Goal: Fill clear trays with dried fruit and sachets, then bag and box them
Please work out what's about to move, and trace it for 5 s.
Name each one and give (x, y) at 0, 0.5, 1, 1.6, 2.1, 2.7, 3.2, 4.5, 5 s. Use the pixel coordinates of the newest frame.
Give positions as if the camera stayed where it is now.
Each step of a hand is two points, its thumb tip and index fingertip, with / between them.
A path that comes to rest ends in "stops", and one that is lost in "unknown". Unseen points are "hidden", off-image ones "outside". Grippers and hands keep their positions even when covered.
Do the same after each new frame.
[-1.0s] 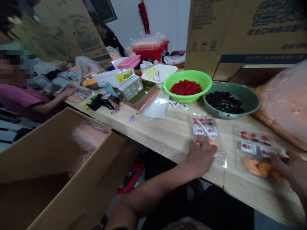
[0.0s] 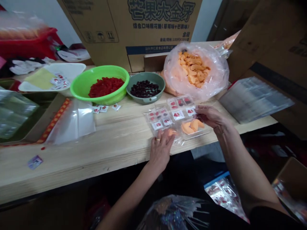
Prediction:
clear tray of dried fruit and sachets: (186, 116) (138, 133) (123, 140) (138, 135) (138, 135) (138, 135) (138, 135) hidden hidden
clear plastic bag: hidden hidden hidden (71, 127) (77, 130) (80, 135) (86, 136) (107, 152) (117, 142)
left hand: (165, 147)/(173, 136) (121, 128)/(124, 128) (110, 142)/(108, 134) (82, 140)/(87, 138) (97, 136)/(91, 138) (90, 145)/(92, 140) (82, 145)/(86, 143) (135, 152)/(133, 151) (106, 148)/(104, 138)
right hand: (191, 112)/(195, 112) (144, 126)/(144, 126) (133, 129)/(130, 123) (130, 140)/(125, 129) (123, 137)/(113, 128) (107, 132)/(104, 127) (107, 131)/(106, 127) unknown

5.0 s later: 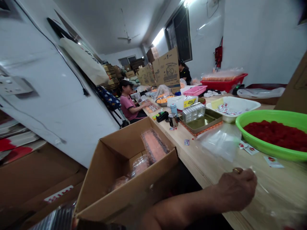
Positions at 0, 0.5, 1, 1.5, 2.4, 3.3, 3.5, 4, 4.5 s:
clear tray of dried fruit and sachets: hidden outside outside outside (278, 221) (266, 208) (261, 199) (257, 180) (280, 189)
clear plastic bag: (271, 199) outside outside outside (268, 210) (262, 201) (261, 196) (260, 179) (286, 190)
left hand: (247, 185)/(251, 174) (253, 191)/(280, 192) (251, 189)/(295, 196) (251, 193)/(286, 194) (257, 187)/(258, 176) outside/(278, 215) outside/(274, 216) (254, 206)/(257, 199) (266, 207)/(265, 192)

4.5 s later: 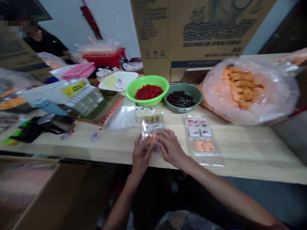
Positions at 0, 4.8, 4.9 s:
right hand: (162, 144)/(158, 145) (195, 148)/(189, 136) (194, 148)/(190, 136)

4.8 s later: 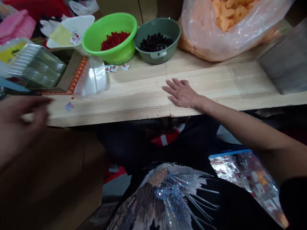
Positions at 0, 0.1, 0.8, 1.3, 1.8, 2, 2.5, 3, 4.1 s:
white plastic basket: (71, 33) (71, 33) (71, 33) (71, 33) (71, 33) (71, 33) (71, 33) (62, 24) (128, 41)
pile of small red-and-white sachets: (75, 38) (75, 38) (75, 38) (75, 38) (75, 38) (75, 38) (75, 38) (63, 28) (128, 63)
right hand: (169, 97)/(164, 87) (169, 97)/(164, 87) (169, 98)/(165, 88) (168, 101)/(160, 89) (164, 101)/(155, 90) (142, 92)/(132, 86) (129, 85)/(117, 72) (130, 85)/(118, 74) (144, 36)/(130, 5)

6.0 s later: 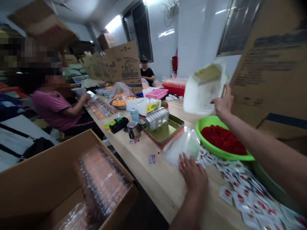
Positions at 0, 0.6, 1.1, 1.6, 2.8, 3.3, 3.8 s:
white plastic basket: (205, 89) (198, 102) (193, 112) stops
pile of small red-and-white sachets: (242, 188) (242, 188) (242, 188) (242, 188) (235, 182) (229, 176) (239, 188)

